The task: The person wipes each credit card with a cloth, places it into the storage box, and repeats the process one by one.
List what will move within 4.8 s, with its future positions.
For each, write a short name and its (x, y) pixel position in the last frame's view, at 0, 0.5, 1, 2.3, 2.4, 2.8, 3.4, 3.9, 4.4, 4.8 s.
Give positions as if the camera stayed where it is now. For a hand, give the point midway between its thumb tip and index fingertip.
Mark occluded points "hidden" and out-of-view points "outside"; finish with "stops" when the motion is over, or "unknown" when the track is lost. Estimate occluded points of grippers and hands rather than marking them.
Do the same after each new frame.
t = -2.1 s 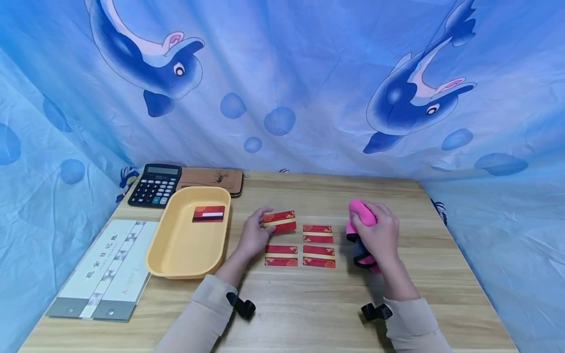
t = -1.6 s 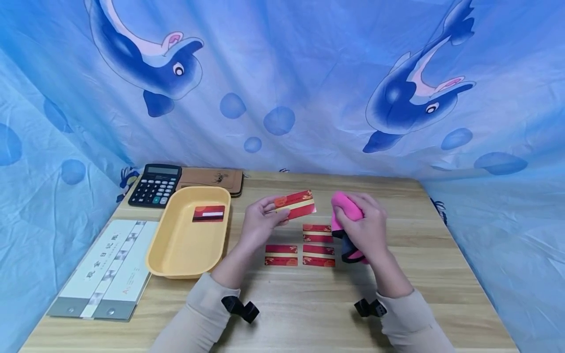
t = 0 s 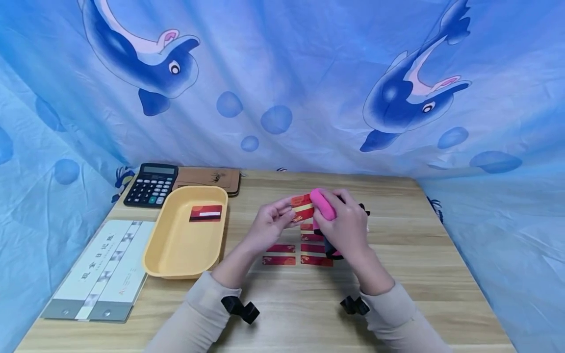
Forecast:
pink cloth with black trim: (323, 213) (303, 220) (324, 215) (347, 215) (345, 215) (331, 213) (308, 216) (331, 211) (311, 213) (314, 215)
red credit card with gold stripe: (305, 207) (316, 204) (300, 209) (283, 198) (283, 196) (303, 202) (322, 200) (304, 203) (317, 199) (302, 205)
left hand: (293, 205) (293, 206) (284, 206) (265, 198) (266, 199) (283, 206) (299, 211) (287, 207) (296, 210) (292, 209)
right hand: (313, 200) (294, 211) (314, 202) (338, 201) (335, 200) (321, 200) (296, 205) (320, 198) (300, 202) (304, 202)

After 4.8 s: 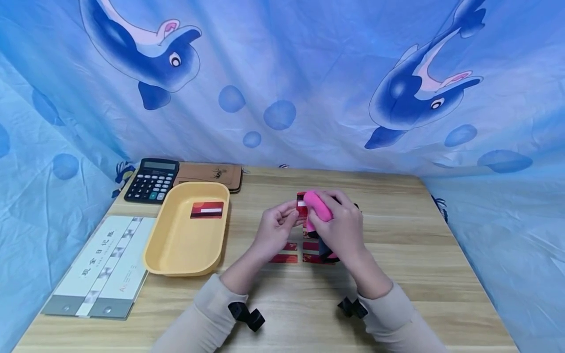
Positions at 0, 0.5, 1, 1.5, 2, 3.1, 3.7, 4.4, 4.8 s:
pink cloth with black trim: (318, 214) (340, 212) (351, 215) (357, 217) (358, 218) (351, 218) (355, 218) (359, 220) (356, 223)
red credit card with gold stripe: (305, 204) (306, 206) (285, 199) (266, 193) (238, 189) (206, 209) stops
left hand: (296, 208) (286, 207) (265, 200) (245, 194) (213, 191) (183, 209) (185, 201) (249, 200) (278, 215)
right hand: (308, 201) (331, 199) (343, 202) (349, 203) (350, 204) (344, 205) (347, 205) stops

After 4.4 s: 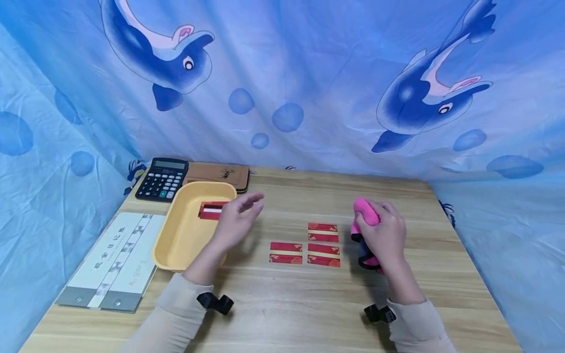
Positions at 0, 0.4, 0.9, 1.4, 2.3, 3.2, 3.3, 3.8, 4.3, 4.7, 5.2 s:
pink cloth with black trim: (365, 222) (362, 225) (362, 226) (362, 228) (364, 227) (365, 223) (364, 221) (351, 216) (325, 220) (338, 218) (343, 216)
red credit card with gold stripe: (323, 232) (323, 232) (323, 232) (323, 232) (321, 233) (316, 216) (318, 212) (326, 206) (332, 203) (325, 208) (327, 208)
left hand: (257, 200) (284, 216) (303, 225) (311, 226) (312, 229) (301, 216) (302, 212) (307, 205) (314, 210) stops
right hand: (358, 207) (356, 210) (356, 213) (355, 214) (358, 212) (357, 208) (357, 207) (342, 203) (316, 210) (329, 205) (334, 203)

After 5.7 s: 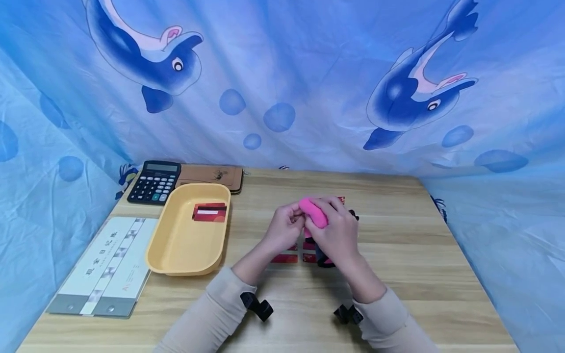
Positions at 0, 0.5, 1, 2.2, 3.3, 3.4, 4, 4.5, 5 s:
pink cloth with black trim: (315, 220) (339, 213) (349, 213) (335, 213) (319, 210) (328, 209) (336, 209) (304, 212) (321, 209)
red credit card with gold stripe: (329, 204) (314, 206) (306, 200) (302, 196) (307, 201) (309, 202) (309, 202) (323, 198) (304, 203)
left hand: (305, 212) (297, 207) (286, 199) (283, 199) (299, 207) (297, 207) (291, 207) (298, 215) (292, 208)
right hand: (305, 209) (329, 200) (341, 201) (326, 199) (310, 199) (317, 195) (327, 195) (295, 202) (312, 196)

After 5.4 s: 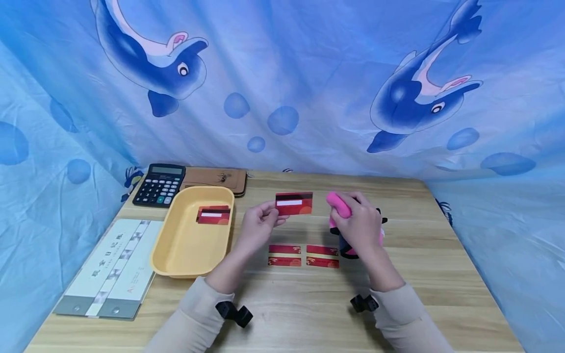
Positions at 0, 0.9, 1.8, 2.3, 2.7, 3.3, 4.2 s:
pink cloth with black trim: (339, 214) (353, 218) (355, 219) (354, 218) (357, 219) (361, 219) (367, 224)
red credit card with gold stripe: (294, 203) (243, 188) (205, 197) (213, 212) (214, 215) stops
left hand: (275, 208) (221, 192) (181, 201) (188, 214) (189, 214) (222, 203) (269, 228)
right hand: (332, 202) (346, 205) (348, 205) (347, 205) (349, 206) (353, 205) (360, 210)

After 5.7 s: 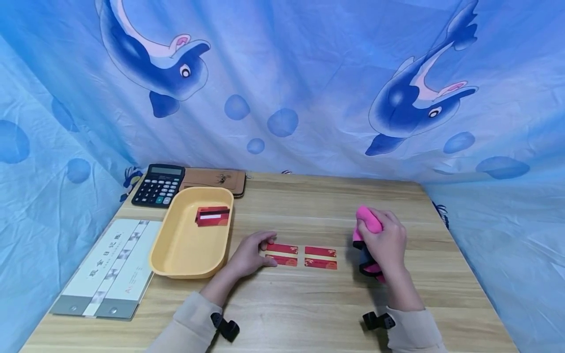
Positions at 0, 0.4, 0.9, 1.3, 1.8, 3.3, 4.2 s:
pink cloth with black trim: (367, 229) (366, 230) (365, 229) (366, 229) (366, 229) (347, 217) (309, 218)
red credit card with gold stripe: (282, 255) (281, 254) (281, 254) (280, 253) (280, 256) (301, 209) hidden
left hand: (272, 251) (273, 254) (271, 252) (273, 251) (274, 255) (284, 209) (302, 212)
right hand: (361, 216) (361, 216) (359, 216) (360, 216) (359, 216) (338, 203) (298, 209)

